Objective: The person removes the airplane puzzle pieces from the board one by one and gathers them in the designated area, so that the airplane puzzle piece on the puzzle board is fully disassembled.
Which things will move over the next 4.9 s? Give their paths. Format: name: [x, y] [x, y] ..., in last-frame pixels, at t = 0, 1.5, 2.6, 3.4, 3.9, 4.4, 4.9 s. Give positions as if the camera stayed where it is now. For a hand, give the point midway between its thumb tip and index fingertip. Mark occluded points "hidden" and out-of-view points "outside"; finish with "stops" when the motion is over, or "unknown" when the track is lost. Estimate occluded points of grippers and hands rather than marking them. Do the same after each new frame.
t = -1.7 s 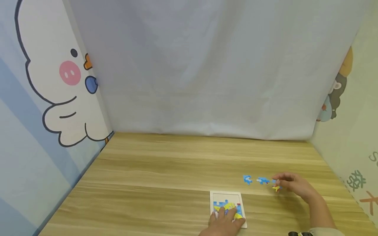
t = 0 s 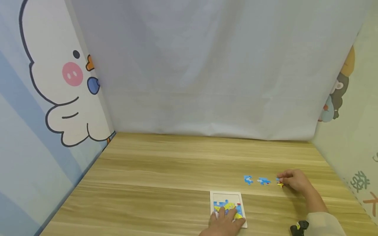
left hand: [241, 226] [222, 224] [217, 222] stops
right hand: [272, 175] [251, 175] [223, 189] [216, 199] [218, 200] stops

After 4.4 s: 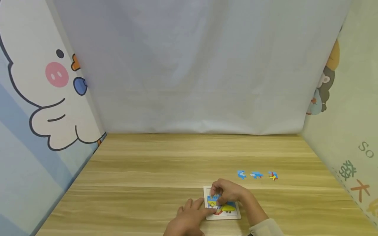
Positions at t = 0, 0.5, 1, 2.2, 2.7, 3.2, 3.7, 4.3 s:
blue puzzle piece with yellow lower edge: [212, 200] [212, 197] [213, 197] [225, 194] [235, 192] [244, 190] stops
left hand: [209, 218] [210, 218] [211, 218] [213, 219] [219, 220] [227, 222] [232, 223] [233, 225]
right hand: [212, 195] [212, 193] [211, 191] [223, 187] [233, 185] [241, 183] stops

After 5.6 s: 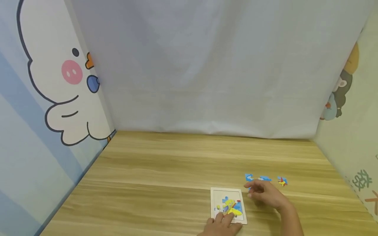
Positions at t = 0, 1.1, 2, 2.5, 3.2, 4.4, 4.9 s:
yellow and blue airplane body puzzle piece: [227, 202] [227, 202] [227, 202] [227, 202] [227, 201] [236, 197] [253, 196]
right hand: [240, 186] [226, 195] [223, 198] [224, 197] [224, 195] [231, 189] [247, 184]

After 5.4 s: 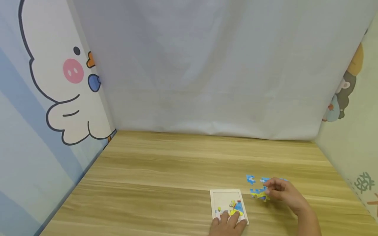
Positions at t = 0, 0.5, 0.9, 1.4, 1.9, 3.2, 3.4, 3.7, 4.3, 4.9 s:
yellow and blue airplane body puzzle piece: [263, 195] [272, 196] [272, 195] [271, 194] stops
right hand: [259, 185] [264, 186] [265, 186] [264, 185] [265, 186] [239, 191] [237, 192] [235, 194] [233, 201] [235, 200]

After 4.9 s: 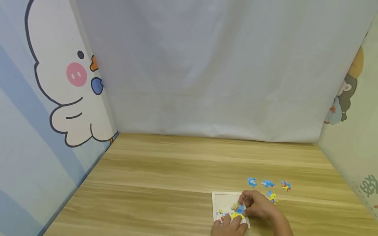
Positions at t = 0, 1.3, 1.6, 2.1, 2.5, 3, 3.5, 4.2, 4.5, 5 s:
blue, red and yellow wingtip puzzle piece: [239, 208] [248, 205] [255, 207] [268, 203] [277, 198] [286, 199] [290, 198] stops
left hand: [244, 227] [244, 227] [245, 229] [239, 231] [236, 228] [239, 233] stops
right hand: [236, 203] [245, 198] [250, 199] [262, 196] [271, 191] [279, 191] [283, 191] [284, 190] [285, 191] [279, 190]

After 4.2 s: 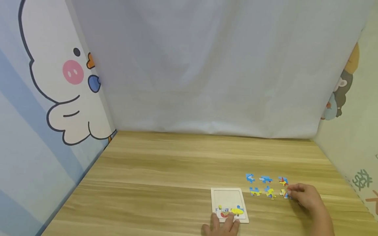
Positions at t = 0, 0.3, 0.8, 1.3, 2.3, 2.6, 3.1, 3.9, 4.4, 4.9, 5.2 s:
white corner puzzle piece with red airplane nose: [220, 211] [220, 211] [220, 211] [220, 211] [220, 211] [220, 211] [220, 211] [220, 210] [222, 207] [226, 203] [233, 201]
right hand: [280, 186] [281, 187] [275, 185] [254, 183] [230, 190] [225, 195] [217, 199] [216, 204] [217, 198] [221, 194] [227, 191]

